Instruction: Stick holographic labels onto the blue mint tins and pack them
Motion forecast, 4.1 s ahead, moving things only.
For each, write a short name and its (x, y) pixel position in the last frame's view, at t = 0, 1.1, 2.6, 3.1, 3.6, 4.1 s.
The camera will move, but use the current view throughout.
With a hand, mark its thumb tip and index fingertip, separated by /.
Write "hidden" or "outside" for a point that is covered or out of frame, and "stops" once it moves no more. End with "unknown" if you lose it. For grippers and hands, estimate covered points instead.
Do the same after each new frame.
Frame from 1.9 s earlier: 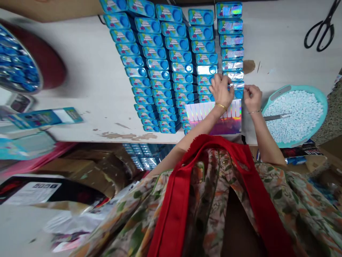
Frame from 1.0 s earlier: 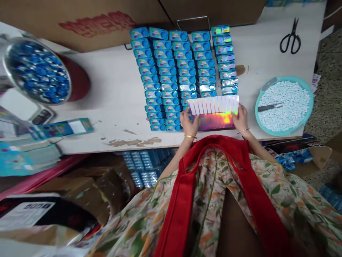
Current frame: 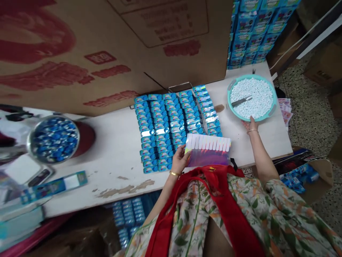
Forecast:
holographic label sheet with white backing: (207, 151) (188, 159) (181, 149) (187, 152) (188, 147) (184, 139)
teal basket of white mints: (252, 99) (251, 90) stops
left hand: (192, 149)/(187, 144) (148, 151)/(158, 148) (159, 138)/(155, 138) (191, 135)/(188, 135) (192, 123)/(192, 126) (189, 114)/(188, 112)
right hand: (250, 115)/(250, 116) (180, 165)/(173, 134) (192, 139)/(193, 137) (194, 134)/(198, 133) (194, 122)/(200, 124) (188, 110)/(194, 115)

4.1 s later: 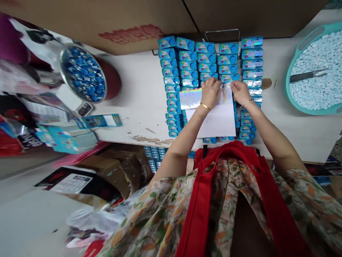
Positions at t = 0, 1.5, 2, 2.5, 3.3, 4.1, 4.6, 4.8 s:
holographic label sheet with white backing: (211, 114) (206, 116) (200, 107) (200, 107) (200, 107) (200, 107) (204, 109) (203, 118)
holographic label strip: hidden (219, 100) (248, 124) (254, 115) (251, 107) (251, 107) hidden hidden
holographic label strip: hidden (212, 79) (236, 102) (243, 94) (254, 111) (250, 108) hidden hidden
left hand: (225, 86)/(223, 82) (218, 99)/(212, 79) (244, 123)/(232, 102) (250, 112)/(243, 98) (250, 113)/(245, 112) (249, 107)/(244, 105) (209, 78)/(203, 72) (216, 102)/(209, 99)
right hand: (227, 81)/(230, 90) (223, 86)/(223, 92) (258, 122)/(251, 124) (260, 115)/(259, 119) (269, 110)/(258, 111) (257, 105)/(255, 107) (253, 93)/(252, 90) (232, 97)/(236, 91)

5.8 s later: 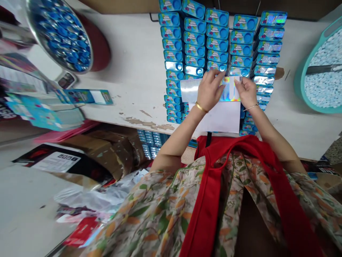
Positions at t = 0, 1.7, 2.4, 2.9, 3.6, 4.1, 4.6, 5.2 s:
holographic label sheet with white backing: (215, 106) (214, 103) (211, 97) (211, 97) (211, 97) (211, 97) (211, 97) (211, 106)
holographic label strip: hidden (217, 91) (258, 124) (254, 112) (254, 114) (254, 114) (254, 114) hidden
holographic label strip: hidden (205, 62) (250, 100) (248, 92) (254, 121) (254, 120) (252, 119) hidden
left hand: (226, 86)/(226, 79) (218, 98)/(199, 72) (254, 121)/(249, 103) (250, 112)/(249, 97) (254, 116)/(248, 115) (248, 118)/(248, 113) (247, 118)/(245, 111) (216, 76)/(215, 63)
right hand: (235, 80)/(232, 85) (235, 81)/(233, 78) (266, 124)/(262, 126) (261, 110)/(259, 113) (266, 121)/(257, 121) (260, 119)/(261, 122) (260, 124)/(257, 118) (263, 93)/(266, 81)

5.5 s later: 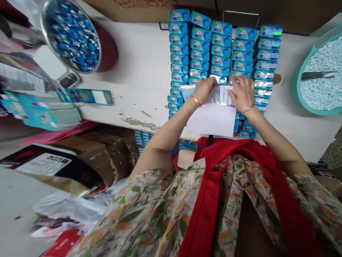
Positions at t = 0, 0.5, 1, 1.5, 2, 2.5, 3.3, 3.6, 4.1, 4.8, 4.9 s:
holographic label sheet with white backing: (211, 111) (218, 110) (219, 111) (219, 111) (221, 106) stops
row of blue mint tins: (264, 83) (264, 83) (264, 83) (264, 83) (264, 83) (264, 83) (264, 83) (264, 83) (264, 83) (257, 93) (255, 94)
holographic label strip: hidden hidden hidden (216, 100) (252, 135) (253, 127) (250, 127) (250, 127) (250, 127) hidden hidden
holographic label strip: hidden hidden (225, 65) (202, 73) (240, 111) (246, 108) (256, 132) (252, 133) (248, 131) hidden hidden
left hand: (216, 88)/(218, 87) (224, 89)/(226, 91) (220, 83)/(223, 71) (213, 102)/(199, 80) (246, 130)/(241, 112) (249, 125)/(249, 112) (252, 132)/(247, 130) (244, 129)/(242, 131) (243, 132)/(243, 129) (246, 138)/(258, 118) (246, 137)/(257, 119)
right hand: (227, 87)/(228, 79) (226, 81)/(227, 87) (224, 81)/(227, 86) (228, 85)/(226, 81) (260, 132)/(257, 133) (259, 124)/(257, 126) unknown

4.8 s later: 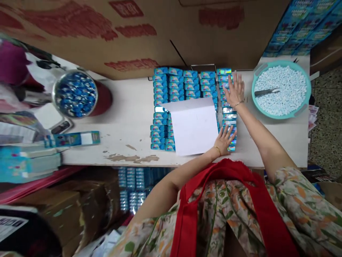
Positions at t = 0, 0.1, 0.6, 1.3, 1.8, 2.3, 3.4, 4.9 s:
holographic label sheet with white backing: (194, 126) (194, 126) (194, 126) (194, 124) (198, 134) (198, 137) (200, 132) (196, 114)
row of blue mint tins: (229, 111) (228, 112) (235, 110) (243, 108) (244, 104) stops
left hand: (231, 152)/(236, 132) (231, 151)/(236, 133) (239, 151)/(246, 134) (203, 109)/(205, 104) (188, 121)/(188, 115) (194, 113)/(198, 113) (189, 117)/(190, 105) (207, 86)/(202, 73)
right hand: (224, 88)/(228, 77) (217, 83)/(220, 71) (226, 84)/(228, 76) (230, 111)/(225, 105) (206, 107)/(207, 99) (199, 111)/(200, 115) (196, 108)/(199, 112) (216, 85)/(219, 75)

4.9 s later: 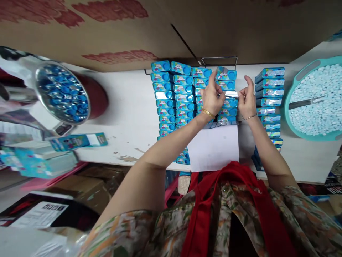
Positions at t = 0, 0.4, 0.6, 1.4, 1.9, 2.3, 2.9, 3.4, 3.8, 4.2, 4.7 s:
holographic label sheet with white backing: (214, 146) (214, 146) (214, 146) (214, 146) (214, 146) (214, 146) (207, 157) (210, 156) (209, 160) (214, 156) (203, 168)
holographic label strip: (221, 69) (220, 69) (220, 70) (230, 74) (228, 75) (227, 73) stops
holographic label strip: hidden hidden hidden hidden hidden hidden hidden hidden (200, 110) (210, 112) (167, 90)
left hand: (227, 90)/(222, 71) (225, 91)/(218, 72) (227, 92)/(220, 75) (223, 70)/(218, 76) (222, 75)/(215, 69) (224, 73)/(215, 66) (199, 129)/(197, 127) (207, 128)/(210, 126) (200, 127)/(199, 114) (204, 128)/(208, 117) (191, 124)/(171, 100)
right hand: (239, 90)/(244, 74) (238, 91)/(244, 75) (236, 89)/(240, 77) (238, 70)/(238, 77) (238, 72)/(236, 72) (236, 81)/(234, 81) (218, 139)/(217, 127) (215, 119)/(215, 121) (214, 119)/(218, 122) (215, 118)/(217, 121) (216, 125)/(212, 118)

